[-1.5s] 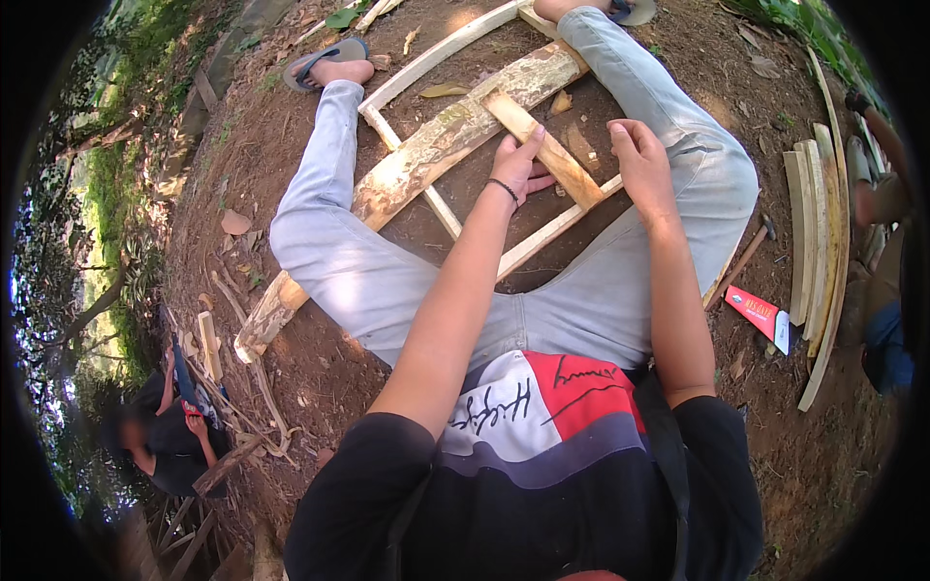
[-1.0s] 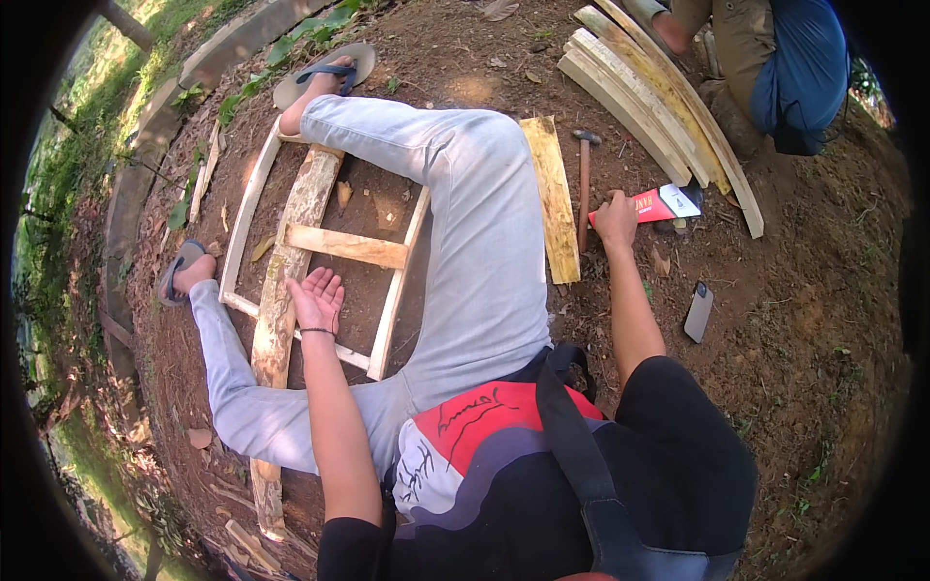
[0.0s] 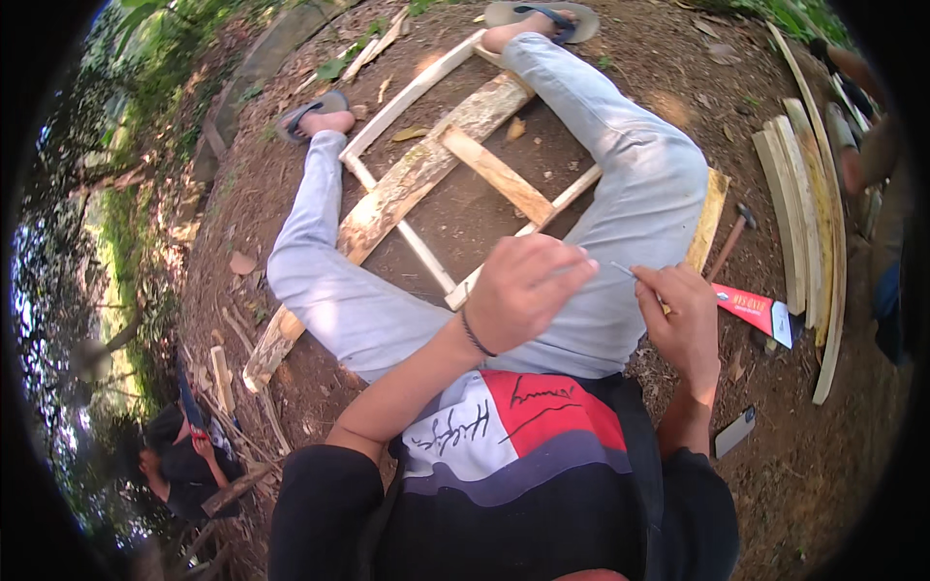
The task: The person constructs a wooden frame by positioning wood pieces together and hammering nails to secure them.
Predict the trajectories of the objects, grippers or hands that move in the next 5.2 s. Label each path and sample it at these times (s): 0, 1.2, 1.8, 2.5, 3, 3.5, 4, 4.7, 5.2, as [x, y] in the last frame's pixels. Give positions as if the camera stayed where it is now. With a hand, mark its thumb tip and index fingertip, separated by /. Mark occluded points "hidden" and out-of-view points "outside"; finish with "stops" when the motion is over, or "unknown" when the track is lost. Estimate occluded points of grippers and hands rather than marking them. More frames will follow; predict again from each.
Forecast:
hammer with wooden handle: [729, 243] [729, 243] [729, 243] [729, 243] [729, 243] [729, 240] [729, 237] [736, 246] [787, 214]
small metal nail: [622, 269] [461, 192] [468, 195] [440, 134] [449, 133] stops
left hand: [564, 276]/[578, 260] [462, 194]/[465, 194] [469, 194]/[472, 192] [438, 131]/[436, 133] [449, 135]/[449, 135] [450, 136]/[444, 132] [449, 135]/[442, 134] [448, 134]/[443, 133] [454, 137]/[449, 138]
right hand: [652, 282]/[649, 271] [527, 210]/[507, 164] [522, 212]/[507, 167] [521, 214]/[504, 166] [521, 215]/[503, 166] [700, 153]/[719, 140] [699, 238]/[743, 221] [720, 257]/[731, 272] [768, 209]/[767, 213]

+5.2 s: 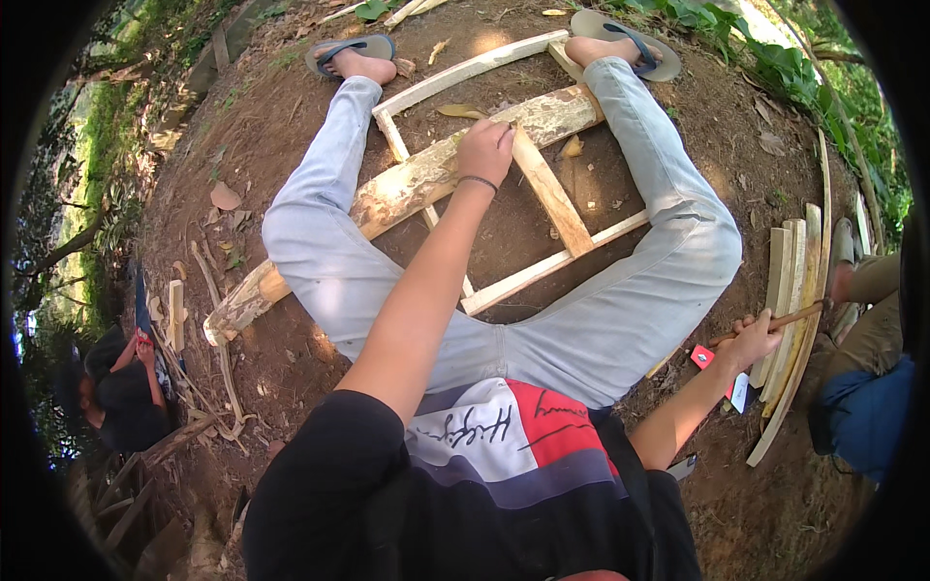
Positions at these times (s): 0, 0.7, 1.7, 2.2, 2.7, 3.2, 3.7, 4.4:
hammer with wooden handle: [785, 320] [550, 143] [549, 134] [536, 144] [551, 129] [572, 142] [557, 134] [540, 138]
left hand: [513, 132]/[506, 131] [515, 134]/[512, 133] [519, 133]/[514, 134] [518, 135]/[515, 134] [518, 135]/[513, 134] [528, 162]/[500, 157] [554, 173]/[556, 178] [556, 172]/[557, 179]
right hand: [770, 307]/[766, 308] [575, 192]/[577, 183] [567, 194]/[573, 179] [568, 192]/[572, 177] [567, 190]/[572, 177] [589, 189]/[590, 187] [571, 189]/[576, 178] [564, 194]/[574, 186]

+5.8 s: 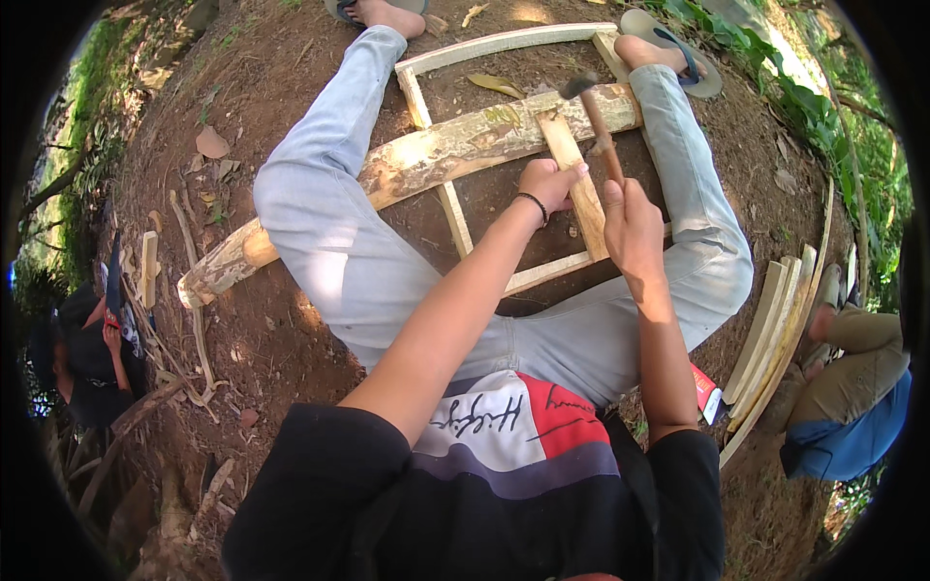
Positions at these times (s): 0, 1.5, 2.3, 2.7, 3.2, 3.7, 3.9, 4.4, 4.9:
hammer with wooden handle: [602, 137] [722, 149] [612, 147] [595, 156] [692, 120] [745, 176] [625, 123] [770, 187] [586, 152]
left hand: [585, 167]/[582, 175] [585, 168]/[582, 174] [587, 170]/[583, 178] [587, 172]/[583, 178] [590, 169]/[586, 175] [602, 207]/[598, 206] stops
right hand: [612, 180]/[619, 193] [636, 184]/[636, 195] [606, 203]/[616, 211] [612, 195]/[622, 208] [658, 175]/[654, 188] [652, 183]/[650, 192] [627, 169]/[634, 183] [662, 189]/[651, 192] [613, 184]/[625, 195]

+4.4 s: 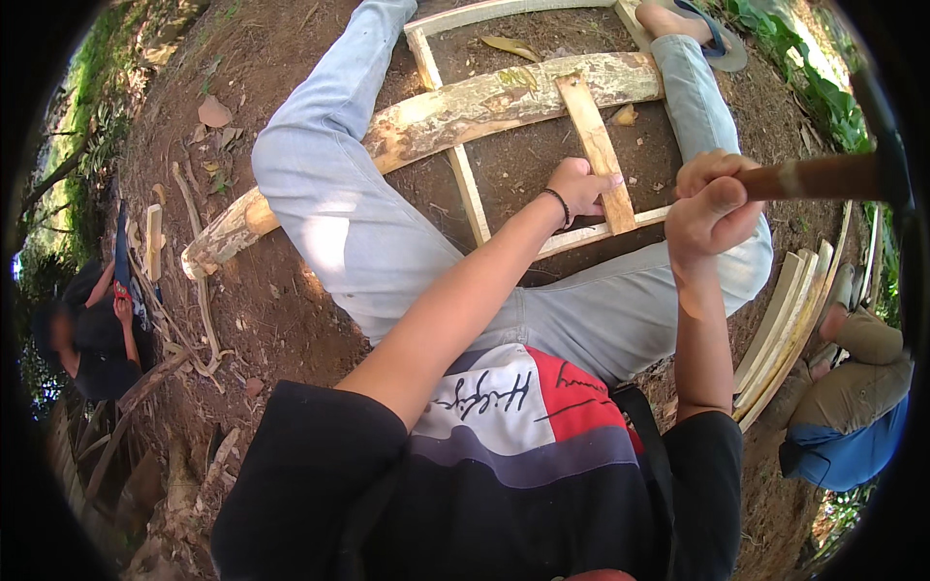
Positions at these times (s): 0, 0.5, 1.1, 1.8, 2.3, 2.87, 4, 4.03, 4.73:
hammer with wooden handle: [806, 179] [612, 119] [795, 159] [635, 113] [654, 119] [660, 104] [838, 186] [812, 191] [707, 136]
right hand: [694, 165]/[679, 167] [638, 155]/[649, 168] [697, 165]/[684, 171] [648, 158]/[647, 164] [647, 168]/[650, 174] [654, 169]/[655, 176] [730, 182]/[705, 176] [741, 200]/[709, 185] [638, 164]/[651, 176]

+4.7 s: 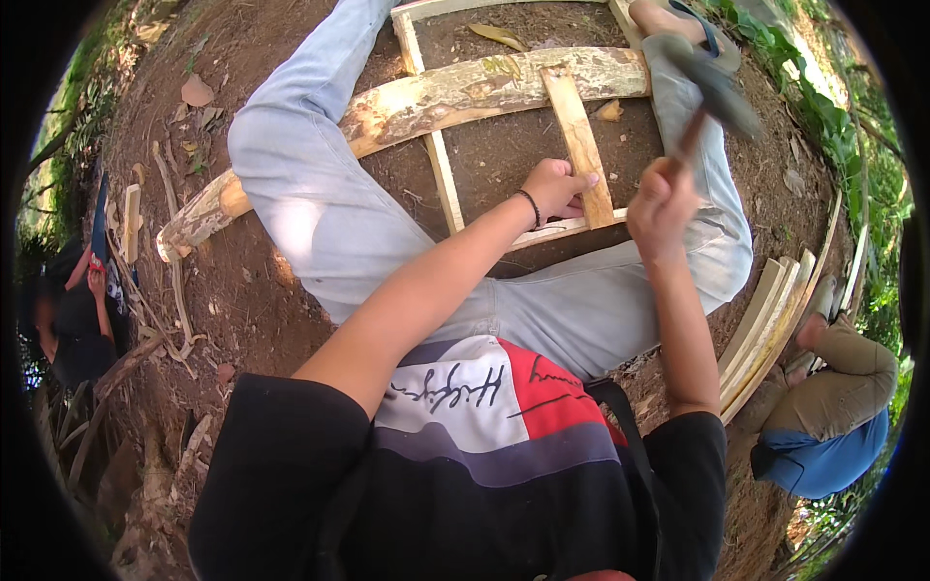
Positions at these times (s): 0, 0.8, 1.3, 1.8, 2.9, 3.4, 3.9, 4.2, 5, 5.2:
hammer with wooden handle: [690, 134] [584, 116] [747, 97] [705, 99] [760, 259] [704, 322] stops
left hand: [596, 179]/[595, 186] [599, 180]/[595, 187] [598, 172]/[595, 178] [587, 166]/[585, 170] [538, 146]/[532, 156] [527, 137]/[523, 146] [523, 139]/[519, 148] [527, 141]/[522, 150] [550, 223]/[548, 199] [559, 215]/[558, 188]
right hand: [617, 159]/[631, 171] [604, 166]/[619, 183] [667, 151]/[658, 164] [696, 141]/[674, 156] [736, 291]/[725, 273] [711, 280]/[720, 290] [721, 273]/[720, 274] [739, 281]/[740, 274] [708, 300]/[710, 292] [744, 337]/[747, 330]

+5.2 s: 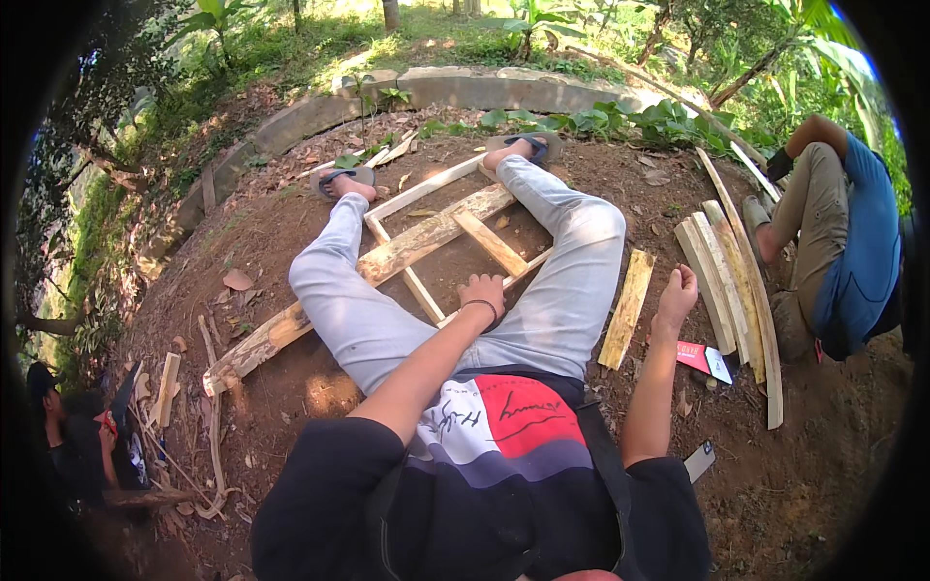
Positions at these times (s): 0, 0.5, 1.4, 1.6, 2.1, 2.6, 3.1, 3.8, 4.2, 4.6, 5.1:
hammer with wooden handle: [674, 317] [674, 317] [674, 317] [674, 317] [674, 317] [674, 317] [674, 317] [674, 317] [674, 317] [682, 320] [546, 181]
wooden frame with curved slab and crosspiece: [458, 229] [449, 249] [430, 243] stops
small metal nail: hidden hidden [514, 222] [489, 221] [488, 253] [482, 255] [453, 272] [454, 273] [386, 261] [417, 248] [416, 268]
left hand: [503, 300]/[494, 285] [444, 313]/[442, 301] [427, 317]/[418, 307] [440, 296]/[435, 301] [456, 282]/[452, 289] [457, 282]/[452, 288] [465, 293]/[458, 279] [451, 276]/[450, 273] [393, 264]/[391, 266] [423, 252]/[422, 254] [420, 270]/[421, 275]
right hand: [677, 270]/[677, 266] [696, 284]/[695, 279] [519, 226]/[514, 217] [491, 243]/[487, 231] [492, 249]/[489, 247] [485, 256]/[482, 250] [462, 270]/[460, 266] [474, 260]/[472, 252] [673, 302]/[692, 308] [677, 320]/[678, 323] [570, 214]/[556, 212]

